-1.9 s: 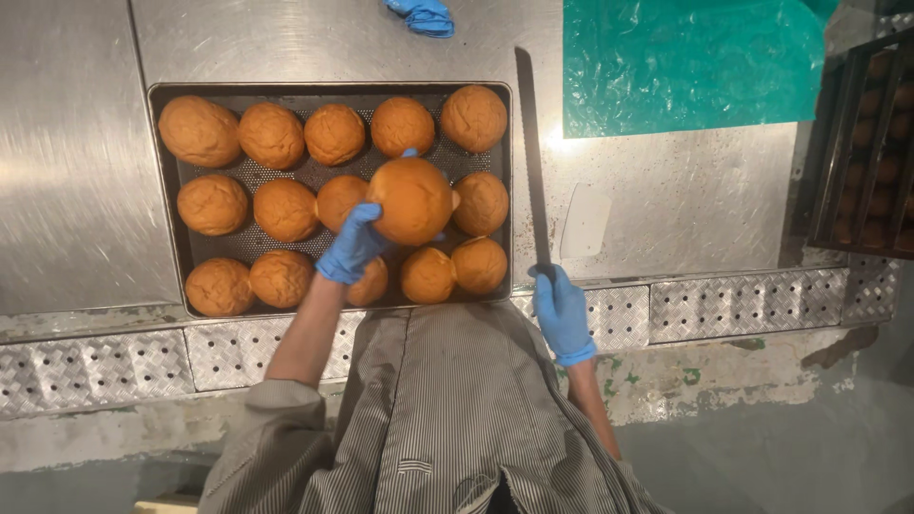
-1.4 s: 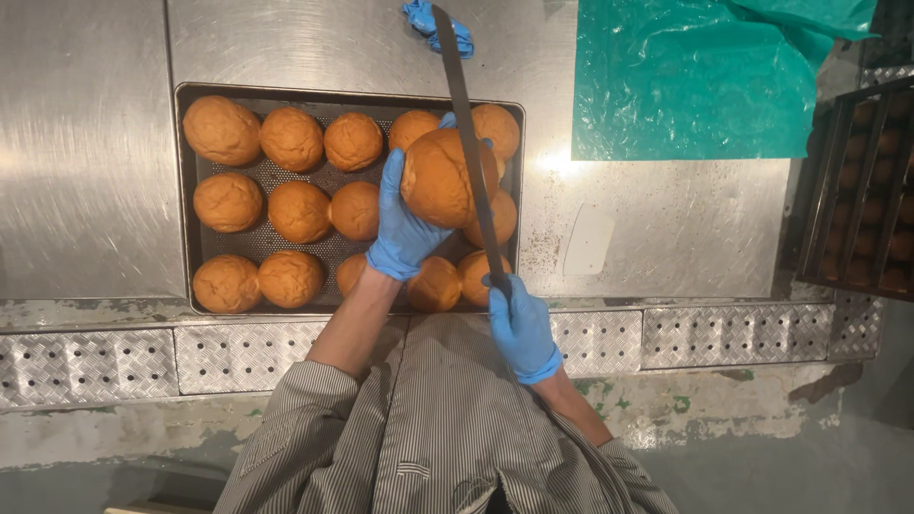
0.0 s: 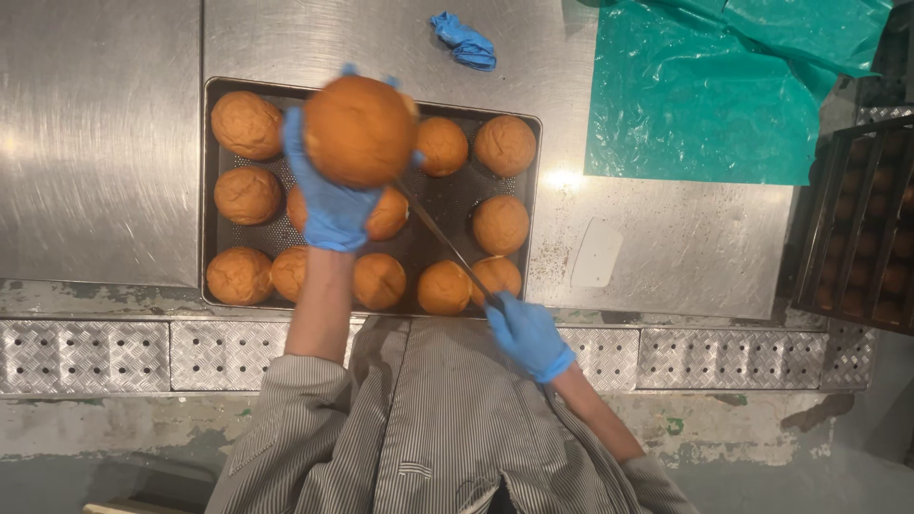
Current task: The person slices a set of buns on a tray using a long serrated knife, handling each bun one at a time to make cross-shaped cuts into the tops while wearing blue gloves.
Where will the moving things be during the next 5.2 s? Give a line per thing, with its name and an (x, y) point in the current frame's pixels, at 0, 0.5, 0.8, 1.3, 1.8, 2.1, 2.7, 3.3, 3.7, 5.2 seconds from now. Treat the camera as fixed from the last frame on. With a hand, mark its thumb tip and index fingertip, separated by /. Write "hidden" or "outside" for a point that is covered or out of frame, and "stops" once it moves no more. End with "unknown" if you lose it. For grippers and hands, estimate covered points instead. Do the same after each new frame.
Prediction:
long serrated knife: (426, 218) (444, 142) (427, 124) (430, 116) (411, 130) (409, 222) (425, 133) (421, 183) (404, 186) (518, 211)
round golden bun: (358, 133) (408, 149) (406, 148) (425, 162) (427, 170) (329, 138) (398, 147) (377, 148) (356, 142) (458, 224)
left hand: (284, 120)/(346, 77) (334, 133)/(376, 104) (341, 135)/(388, 100) (375, 151)/(408, 117) (375, 162)/(406, 137) (266, 136)/(311, 89) (339, 144)/(373, 117) (325, 148)/(367, 114) (301, 143)/(339, 107) (450, 204)/(451, 202)
right hand: (490, 311)/(494, 297) (477, 275)/(476, 260) (463, 259)/(461, 249) (466, 246)/(467, 238) (458, 264)/(463, 246) (481, 309)/(483, 296) (466, 269)/(464, 256) (462, 298)/(467, 284) (451, 290)/(462, 276) (555, 305)/(554, 302)

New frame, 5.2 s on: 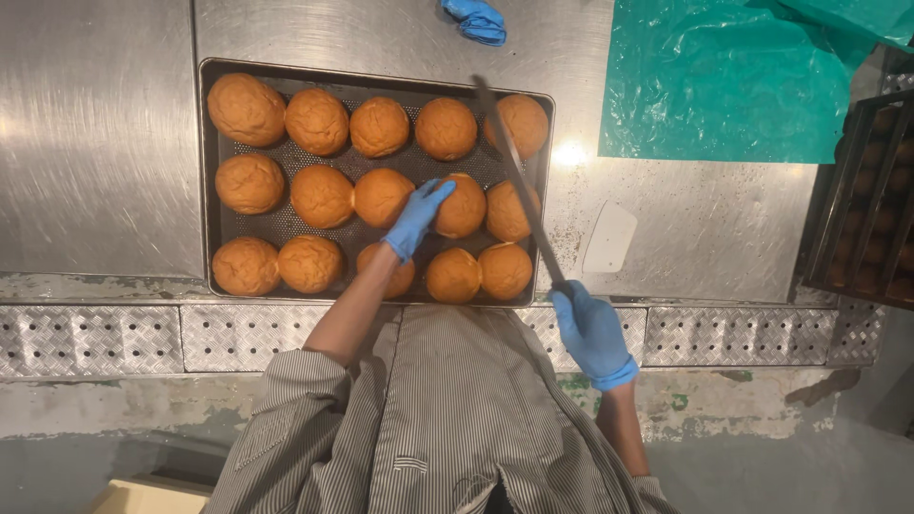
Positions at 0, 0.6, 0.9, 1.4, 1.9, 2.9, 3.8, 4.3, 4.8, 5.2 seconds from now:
long serrated knife: (521, 193) (497, 180) (497, 181) (501, 181) (490, 164) (443, 138) (435, 212) (425, 107) (414, 168) (393, 180)
round golden bun: (383, 197) (385, 193) (386, 196) (377, 217) (411, 200) (444, 194) (273, 114) (390, 149) (363, 149) (330, 140)
left hand: (451, 184)/(452, 180) (415, 178)/(390, 158) (405, 175)/(388, 164) (412, 260)/(405, 209) (364, 169)/(418, 161) (410, 169)/(445, 135) (208, 117)/(273, 64) (331, 119)/(378, 78) (307, 129)/(355, 87) (287, 125)/(336, 84)
right hand: (559, 293)/(557, 288) (537, 281)/(538, 275) (535, 282)/(535, 278) (535, 283)/(535, 279) (510, 278)/(506, 271) (477, 276)/(478, 264) (500, 300)/(503, 290) (461, 250)/(459, 237) (462, 285)/(470, 275) (451, 281)/(462, 263)

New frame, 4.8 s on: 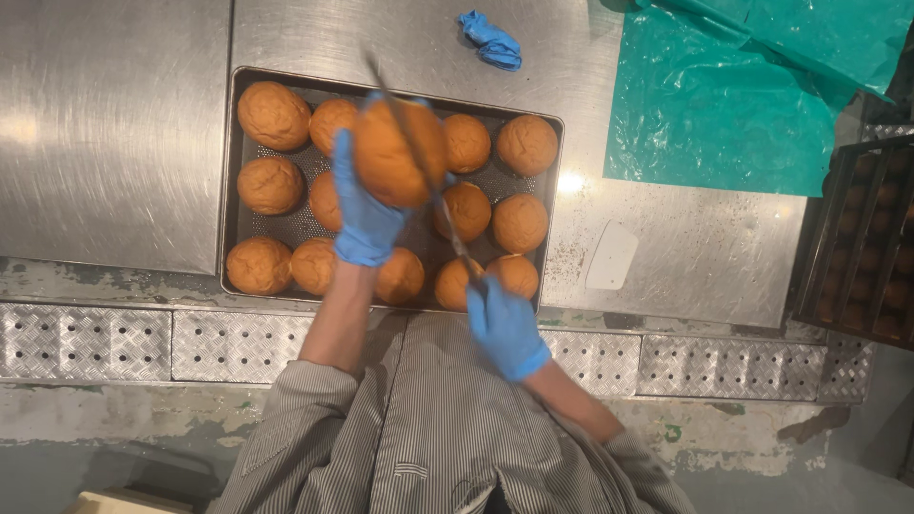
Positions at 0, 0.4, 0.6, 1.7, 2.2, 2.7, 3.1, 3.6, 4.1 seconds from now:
long serrated knife: (428, 183) (408, 193) (423, 126) (431, 123) (450, 130) (422, 121) (422, 228) (491, 189) (492, 183)
round golden bun: (398, 153) (368, 143) (435, 169) (401, 139) (425, 155) (428, 156) (331, 125) (410, 213) (410, 213)
round golden bun: (326, 201) (326, 201) (326, 201) (326, 201) (326, 201) (326, 201) (326, 201) (326, 201) (345, 220)
left hand: (337, 139)/(381, 105) (318, 134)/(364, 101) (371, 147)/(415, 123) (339, 126)/(383, 89) (375, 143)/(413, 113) (366, 142)/(414, 120) (278, 125)/(314, 104) (389, 187)/(371, 169) (378, 227)/(357, 199)
right hand: (470, 295)/(477, 286) (459, 292)/(470, 275) (464, 261)/(467, 245) (460, 263)/(462, 251) (466, 270)/(468, 254) (452, 253)/(467, 237) (489, 318)/(490, 307) (520, 288)/(516, 285) (516, 284)/(512, 282)

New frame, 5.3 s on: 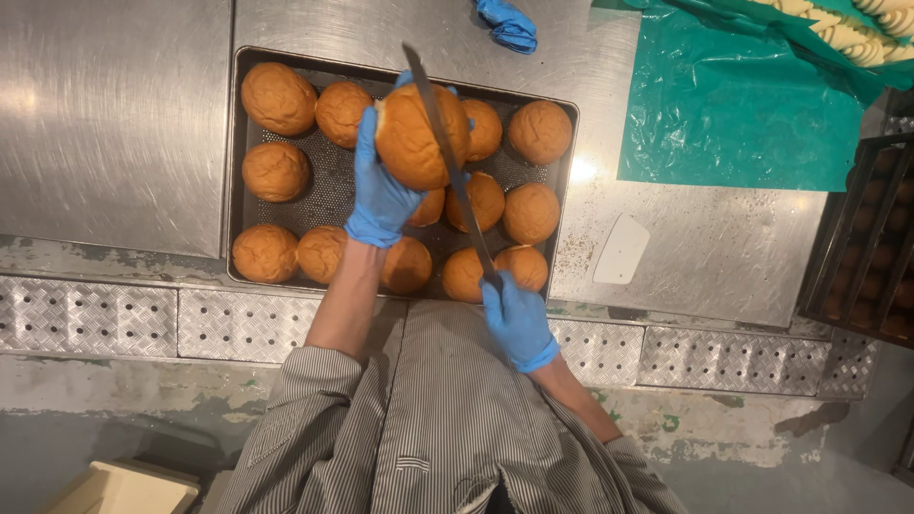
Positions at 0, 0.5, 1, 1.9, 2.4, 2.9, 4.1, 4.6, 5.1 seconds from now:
long serrated knife: (454, 174) (432, 159) (430, 199) (449, 160) (454, 171) (467, 176) (516, 174) (484, 170) (406, 172)
round golden bun: (421, 136) (418, 144) (376, 125) (448, 139) (466, 133) (491, 134) (518, 140) (489, 136) (380, 133)
left hand: (363, 113)/(414, 88) (362, 133)/(406, 102) (307, 100)/(358, 60) (362, 113)/(409, 78) (379, 106)/(425, 73) (409, 107)/(460, 91) (454, 99)/(500, 86) (427, 100)/(475, 78) (321, 116)/(359, 94)
right hand: (486, 286)/(488, 280) (477, 274)/(487, 265) (481, 279)/(489, 270) (483, 283)/(492, 268) (479, 279)/(494, 261) (496, 275)/(503, 265) (513, 295)/(516, 282) (493, 285)/(498, 277) (446, 266)/(458, 249)

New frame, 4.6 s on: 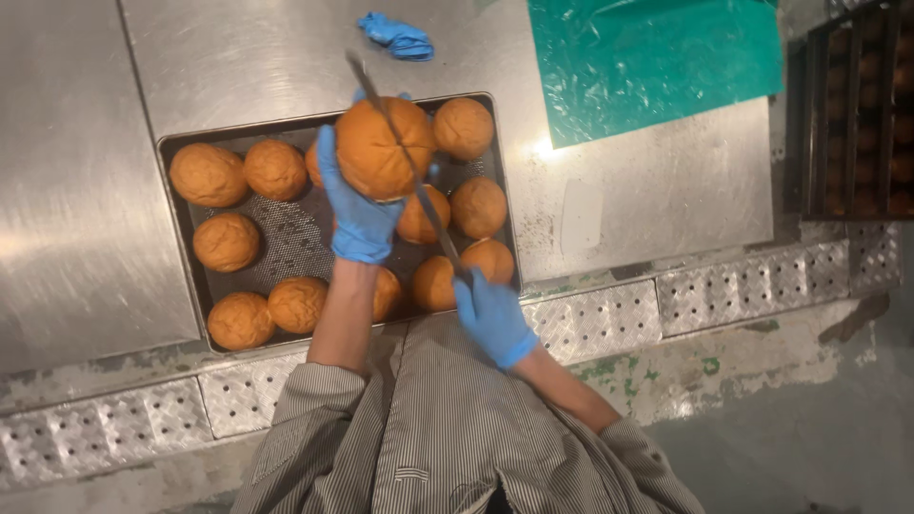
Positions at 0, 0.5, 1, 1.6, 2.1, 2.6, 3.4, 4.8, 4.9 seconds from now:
long serrated knife: (416, 178) (346, 203) (411, 205) (426, 200) (479, 206) (512, 168) (434, 168) (409, 140) (392, 136)
round golden bun: (386, 148) (206, 186) (265, 232) (269, 255) stops
round golden bun: (226, 241) (226, 241) (226, 241) (292, 251) (290, 265) (419, 196) (397, 187) (351, 163) (362, 167)
left hand: (323, 133)/(367, 98) (242, 177)/(277, 146) (305, 210)/(300, 204) (299, 231)/(277, 221) (286, 252)/(271, 235) (368, 179)/(414, 151) (367, 165)/(408, 131) (294, 151)/(340, 122) (310, 153)/(365, 123)
right hand: (458, 285)/(463, 276) (410, 280)/(418, 260) (477, 292)/(475, 290) (482, 293)/(485, 287) (504, 301)/(503, 296) (507, 291)/(502, 282) (475, 286)/(482, 275) (463, 275)/(458, 260) (453, 276)/(448, 259)

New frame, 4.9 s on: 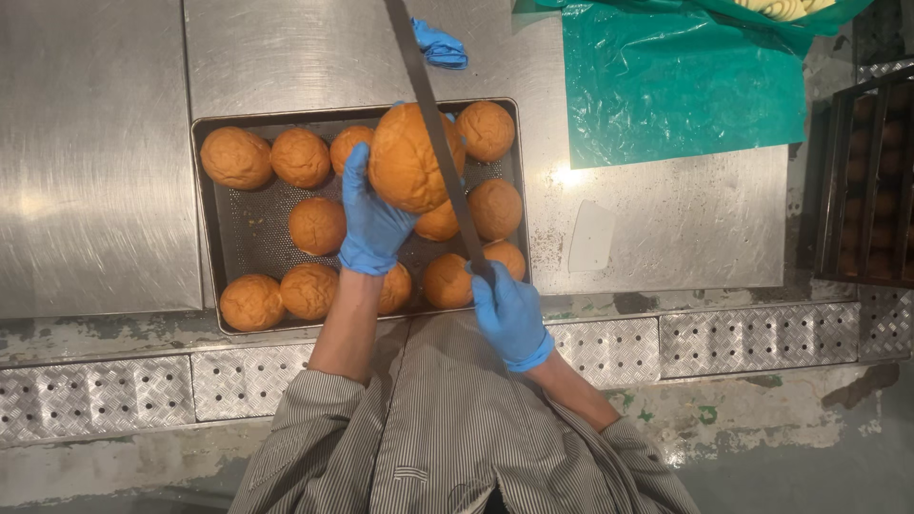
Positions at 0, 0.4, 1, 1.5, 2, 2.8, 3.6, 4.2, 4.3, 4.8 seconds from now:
long serrated knife: (437, 138) (418, 216) (414, 175) (438, 251) (417, 166) (401, 132) (344, 221) (407, 224) (411, 224) (426, 206)
round golden bun: (416, 157) (355, 139) (405, 168) (259, 140) (374, 157) (399, 176) (273, 186) (271, 245) (281, 249) (281, 249)
left hand: (357, 145)/(411, 125) (294, 143)/(333, 98) (340, 156)/(391, 132) (201, 157)/(257, 112) (312, 155)/(353, 109) (331, 169)/(379, 126) (209, 190)/(258, 140) (235, 215)/(227, 210) (240, 187)/(227, 174) (275, 136)/(249, 133)
right hand: (478, 280)/(474, 263) (471, 313)/(481, 296) (457, 289)/(468, 270) (492, 322)/(496, 308) (466, 287)/(462, 276) (450, 261)/(462, 245) (417, 293)/(428, 279) (477, 295)/(481, 280) (473, 298)/(476, 287) (458, 294)/(460, 293)

